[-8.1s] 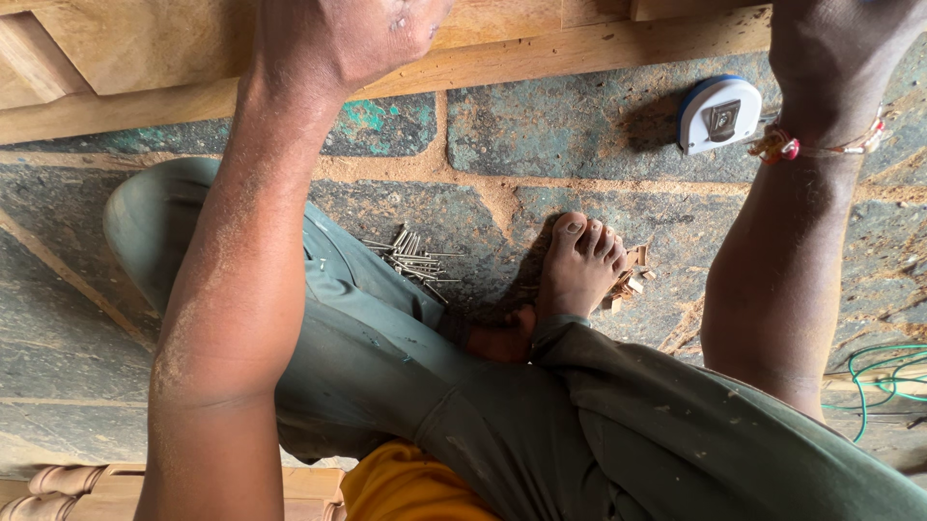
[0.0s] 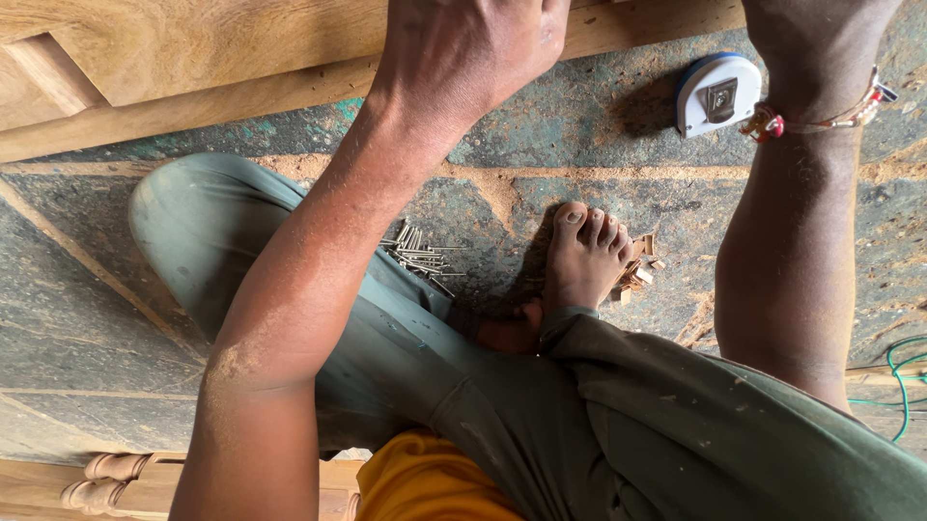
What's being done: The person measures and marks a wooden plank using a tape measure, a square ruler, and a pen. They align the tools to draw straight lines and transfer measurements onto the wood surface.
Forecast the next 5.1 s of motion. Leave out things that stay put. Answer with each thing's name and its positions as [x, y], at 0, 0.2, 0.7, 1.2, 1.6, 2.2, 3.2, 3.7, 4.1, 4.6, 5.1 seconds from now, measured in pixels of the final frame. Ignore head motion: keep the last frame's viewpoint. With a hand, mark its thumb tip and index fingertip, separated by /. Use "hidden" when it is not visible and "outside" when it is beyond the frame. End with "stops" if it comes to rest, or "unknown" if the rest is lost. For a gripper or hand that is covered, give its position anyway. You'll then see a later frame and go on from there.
right hand: [831, 35]/[854, 20] [831, 38]/[854, 22] [838, 35]/[864, 19] [839, 37]/[867, 17] [869, 7]/outside outside outside outside outside outside outside

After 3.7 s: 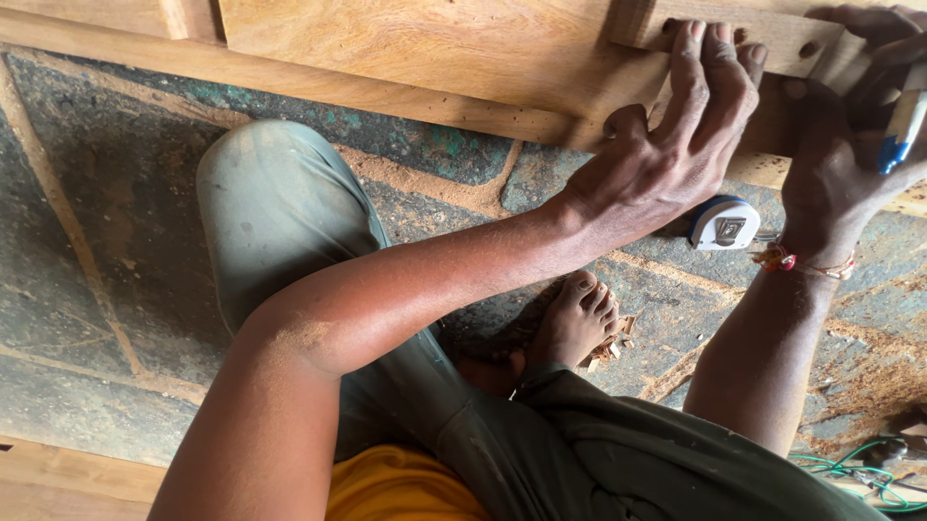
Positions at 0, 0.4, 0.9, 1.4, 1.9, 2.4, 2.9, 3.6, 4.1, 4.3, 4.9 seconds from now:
white pen with blue end: [905, 119] outside [895, 144] outside outside outside outside outside outside outside outside
left hand: [695, 94]/[744, 47] [665, 79]/[720, 50] [668, 63]/[719, 39] [660, 73]/[710, 20] [672, 88]/[723, 41] [742, 178]/[702, 73] [730, 162]/[699, 77] [692, 124]/[716, 70] [683, 106]/[728, 57] [689, 112]/[729, 57] [692, 129]/[720, 59]
right hand: [796, 102]/[855, 52] [818, 103]/[924, 70] [821, 112]/[917, 96] outside [901, 0]/outside outside outside outside outside outside outside

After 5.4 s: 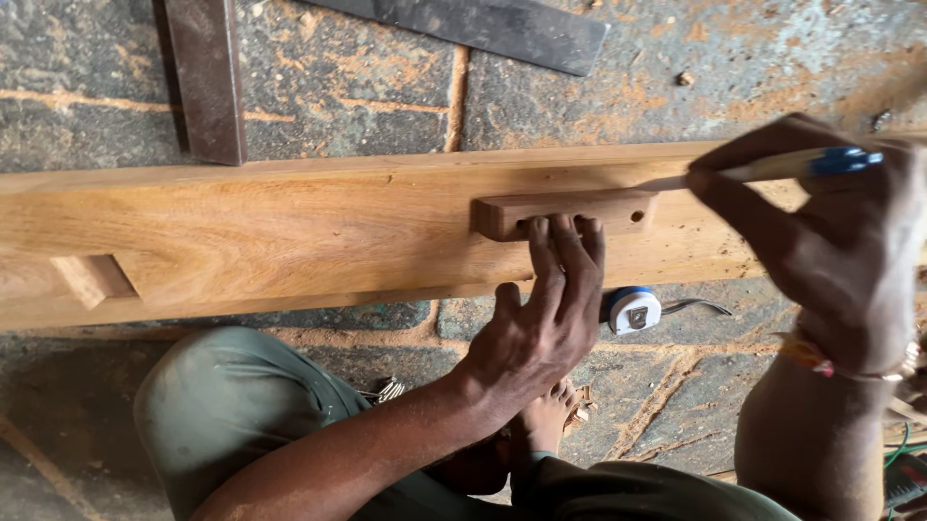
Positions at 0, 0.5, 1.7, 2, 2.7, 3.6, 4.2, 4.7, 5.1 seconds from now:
dark metal try square: [406, 10] [406, 10] outside outside [83, 13] outside outside outside outside
white pen with blue end: [760, 171] [741, 207] [756, 251] [707, 319] [656, 198] [461, 176] [447, 181] [551, 360] [678, 308]
left hand: [563, 261]/[584, 224] [569, 270]/[577, 227] [247, 72]/[169, 43] [240, 63]/[177, 48] outside outside outside outside outside
right hand: [693, 199]/[697, 192] [657, 236]/[678, 206] [631, 280]/[692, 263] [629, 316]/[669, 309] [545, 263]/[595, 230] [404, 252]/[430, 173] [388, 242]/[408, 183] [512, 321]/[554, 338] [625, 286]/[642, 300]

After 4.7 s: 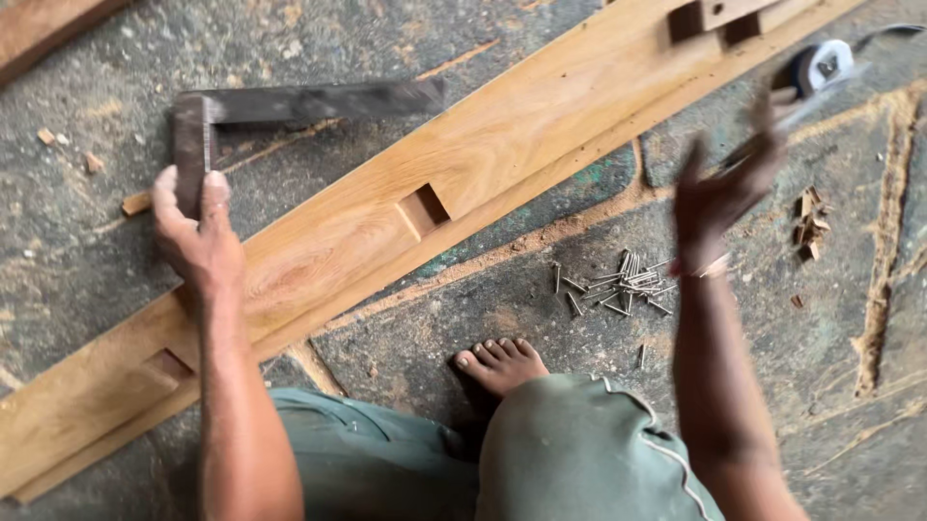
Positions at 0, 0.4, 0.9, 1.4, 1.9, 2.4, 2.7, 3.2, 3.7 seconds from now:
white and blue tape measure: [823, 67] [808, 76] [605, 189] [410, 295] [307, 276] [322, 276] [316, 278] stops
dark metal try square: [261, 104] [243, 68] [197, 211] [197, 211] [197, 211] hidden hidden hidden hidden
white pen with blue end: [768, 130] [864, 46] [658, 138] [420, 244] [445, 181] [457, 230] [438, 247] stops
left hand: [216, 173]/[183, 166] [215, 159]/[175, 169] [461, 260]/[463, 230] [428, 298]/[395, 259] [338, 251]/[327, 248] [341, 248]/[330, 248] [334, 248]/[324, 248] stops
right hand: [706, 131]/[760, 106] [791, 70]/[817, 68] [612, 200]/[638, 174] [441, 287]/[441, 268] [444, 210]/[457, 201] [450, 229]/[458, 221] [420, 237]/[420, 229] [402, 233]/[409, 234] [399, 234]/[402, 235]

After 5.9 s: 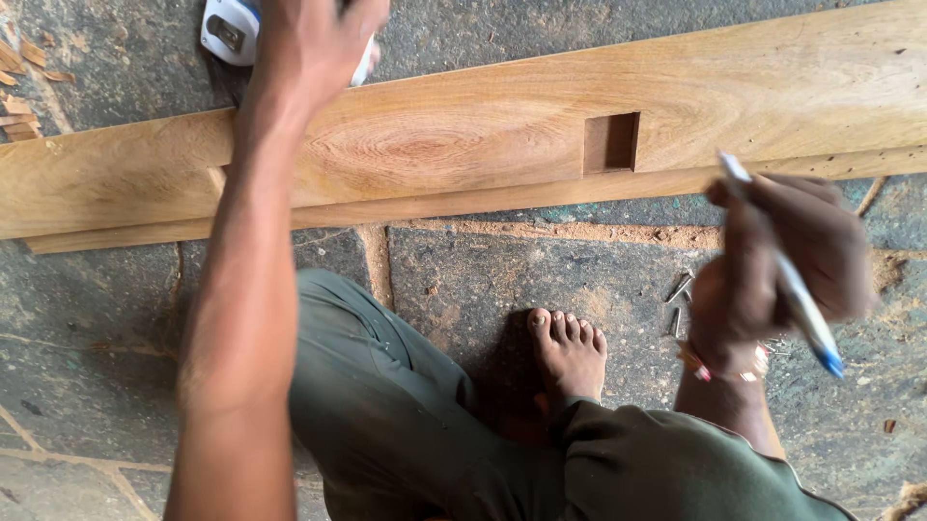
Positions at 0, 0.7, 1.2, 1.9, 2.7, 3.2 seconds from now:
dark metal try square: hidden [505, 111] [516, 112] stops
white pen with blue end: [781, 263] [604, 195] [582, 181] [575, 173] [573, 157] [575, 162]
left hand: [389, 4]/outside [448, 76]/[439, 22] [449, 76]/[443, 38] [455, 75]/[451, 46] [454, 74]/[457, 25] [454, 72]/[462, 12]
right hand: [752, 199]/[765, 182] [579, 157]/[580, 144] [556, 160]/[560, 137] [550, 152]/[552, 131] [551, 137]/[549, 117] [553, 137]/[551, 115]

